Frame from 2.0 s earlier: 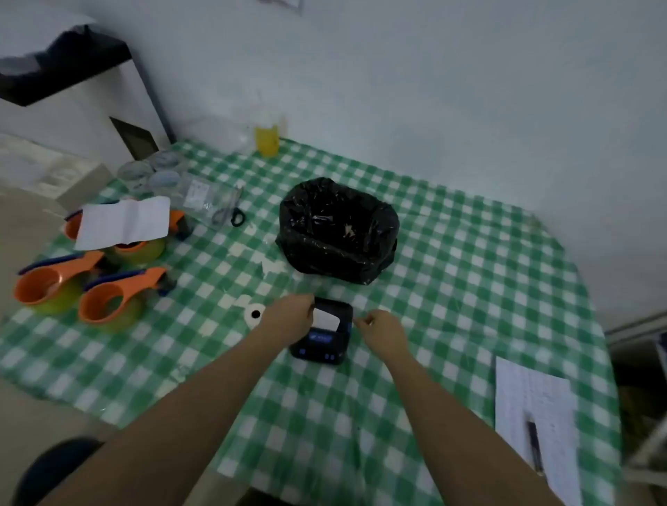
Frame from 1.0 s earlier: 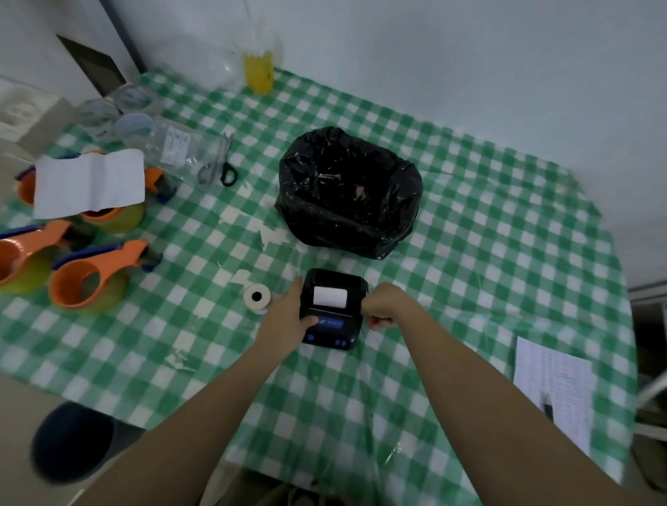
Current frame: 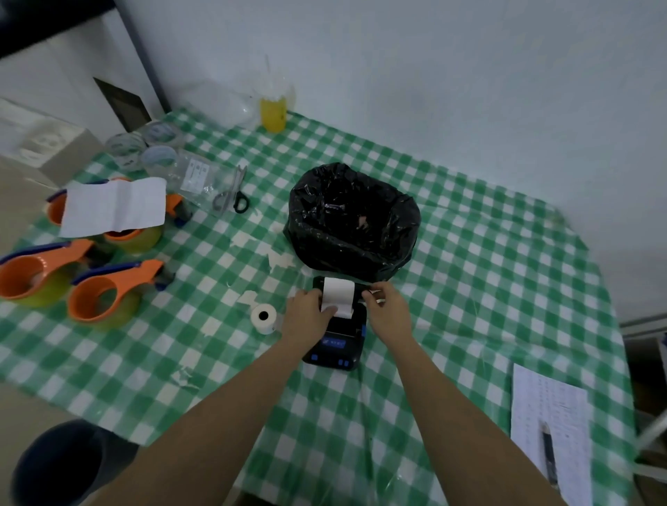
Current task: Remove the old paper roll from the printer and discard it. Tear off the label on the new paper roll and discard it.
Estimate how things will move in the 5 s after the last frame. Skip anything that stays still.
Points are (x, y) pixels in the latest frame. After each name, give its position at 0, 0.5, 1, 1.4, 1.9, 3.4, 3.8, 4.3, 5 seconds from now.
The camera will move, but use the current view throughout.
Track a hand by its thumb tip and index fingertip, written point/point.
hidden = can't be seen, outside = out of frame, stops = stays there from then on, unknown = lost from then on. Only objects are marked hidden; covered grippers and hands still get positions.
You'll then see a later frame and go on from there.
nearly used-up paper roll: (338, 297) (343, 276) (357, 210) (357, 230) stops
full white paper roll: (265, 318) (265, 318) (266, 316) (267, 314) (291, 304) (340, 265) (342, 267) (340, 273) (340, 273)
left hand: (334, 306)/(322, 304) (334, 264)/(330, 274) (310, 239)/(310, 241) (288, 325)/(268, 291) (292, 313)/(291, 287) (335, 235)/(338, 246) (335, 235)/(340, 248) (332, 240)/(336, 257) (334, 236)/(333, 257)
right hand: (365, 290)/(369, 289) (349, 283)/(347, 275) (363, 213)/(367, 208) (335, 279)/(326, 273) (324, 293)/(319, 282) (353, 249)/(351, 239) (355, 248)/(352, 249) (350, 255)/(344, 256) (351, 255)/(343, 259)

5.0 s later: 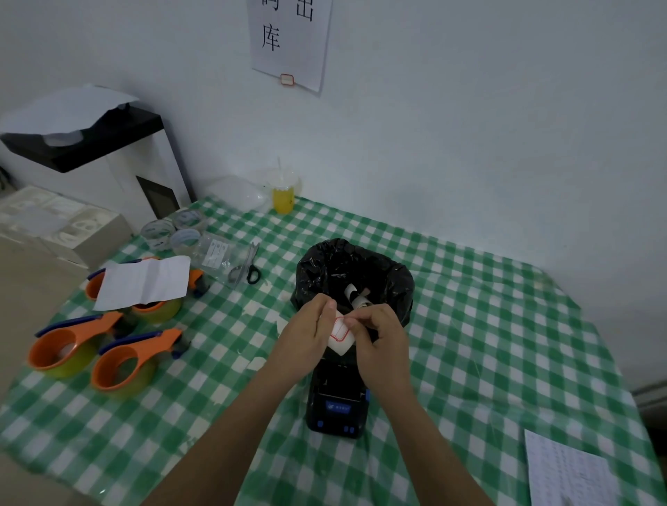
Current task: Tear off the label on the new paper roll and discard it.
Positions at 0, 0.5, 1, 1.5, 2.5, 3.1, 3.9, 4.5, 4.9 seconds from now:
full white paper roll: (340, 335) (347, 336) (348, 323) (348, 322) (347, 329) (345, 327) (329, 328) (324, 316) (325, 314)
red-bordered sticker label: (340, 330) (347, 331) (350, 317) (357, 319) (355, 322) (353, 320) (372, 289) hidden hidden
left hand: (334, 302)/(334, 321) (343, 301)/(341, 325) (344, 297)/(347, 313) (351, 336)/(346, 309) (349, 337)/(345, 317) (347, 335)/(342, 316) (333, 334)/(326, 318) (328, 321)/(321, 309) (328, 318)/(321, 306)
right hand: (349, 319)/(342, 322) (362, 320)/(353, 323) (351, 323)/(350, 308) (360, 324)/(357, 312) (371, 310)/(361, 312) (372, 310)/(364, 312) (380, 293)/(377, 289) (372, 292)/(372, 294) (372, 296)/(364, 299)

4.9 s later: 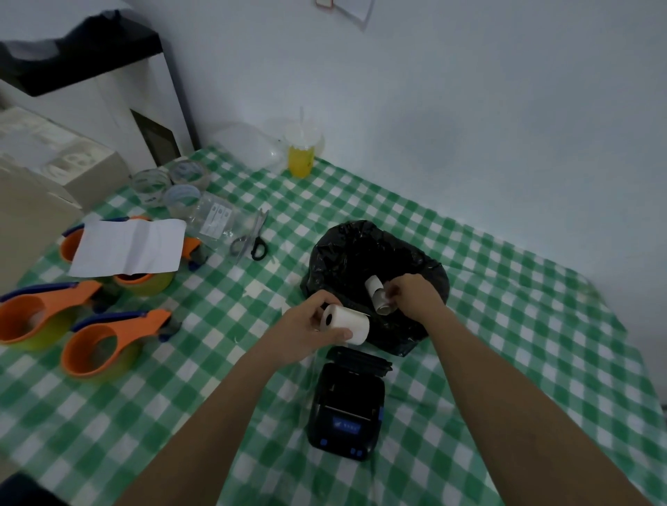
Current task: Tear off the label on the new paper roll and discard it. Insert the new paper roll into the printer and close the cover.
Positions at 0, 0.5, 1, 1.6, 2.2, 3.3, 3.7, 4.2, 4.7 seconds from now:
full white paper roll: (346, 324) (347, 329) (348, 331) (348, 329) (362, 341) (357, 382) (353, 407) (355, 393) (353, 391)
left hand: (351, 331)/(342, 313) (352, 336)/(344, 317) (353, 337)/(344, 319) (353, 337)/(345, 317) (363, 353)/(363, 322) (369, 369)/(373, 375) (373, 390)/(363, 409) (326, 368)/(328, 364) (327, 352)/(334, 344)
right hand: (399, 298)/(388, 298) (387, 302)/(388, 298) (394, 290)/(390, 290) (388, 294)/(391, 288) (369, 347)/(365, 323) (378, 397)/(383, 390) (366, 417)/(370, 410) (363, 408)/(367, 396) (365, 412)/(366, 396)

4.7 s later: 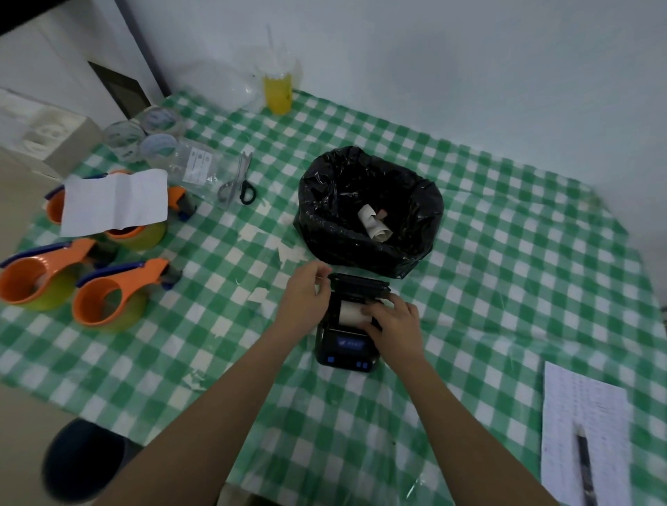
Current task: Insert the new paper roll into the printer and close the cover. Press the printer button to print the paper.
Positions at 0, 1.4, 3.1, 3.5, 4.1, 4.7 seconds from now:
full white paper roll: (354, 314) hidden (356, 337) stops
left hand: (324, 279)/(330, 271) (336, 343)/(340, 310) (328, 357)/(317, 301) (329, 357)/(320, 307) stops
right hand: (368, 331)/(367, 317) (371, 334)/(362, 305) (397, 331)/(382, 306) (391, 338)/(380, 310) (387, 344)/(375, 312) (392, 349)/(379, 314)

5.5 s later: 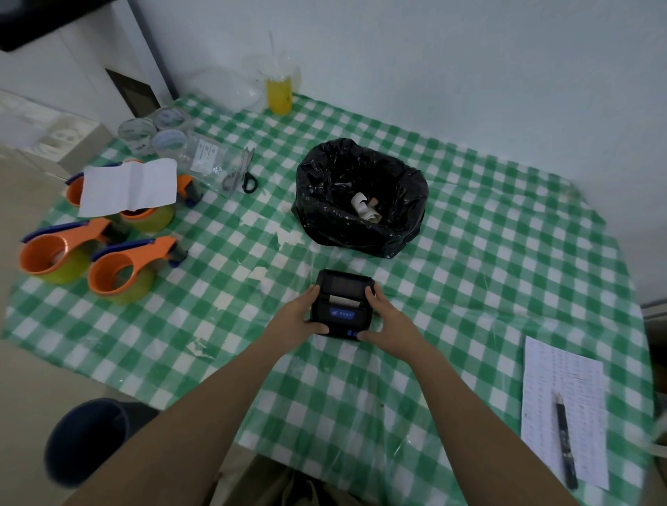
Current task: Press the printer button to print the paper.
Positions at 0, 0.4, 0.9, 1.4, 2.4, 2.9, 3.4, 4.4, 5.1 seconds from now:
left hand: (326, 327)/(316, 285) (320, 319)/(317, 288) (321, 320)/(317, 289) (320, 320)/(316, 288) (322, 320)/(308, 286) (321, 320)/(308, 286) (320, 320)/(308, 287) (313, 313)/(305, 293) (308, 319)/(303, 304)
right hand: (358, 335)/(367, 284) (359, 336)/(369, 285) (359, 336)/(370, 286) (355, 333)/(368, 285) (354, 334)/(373, 292) (353, 334)/(373, 293) (353, 334)/(373, 293) (353, 334)/(379, 296) (356, 335)/(378, 308)

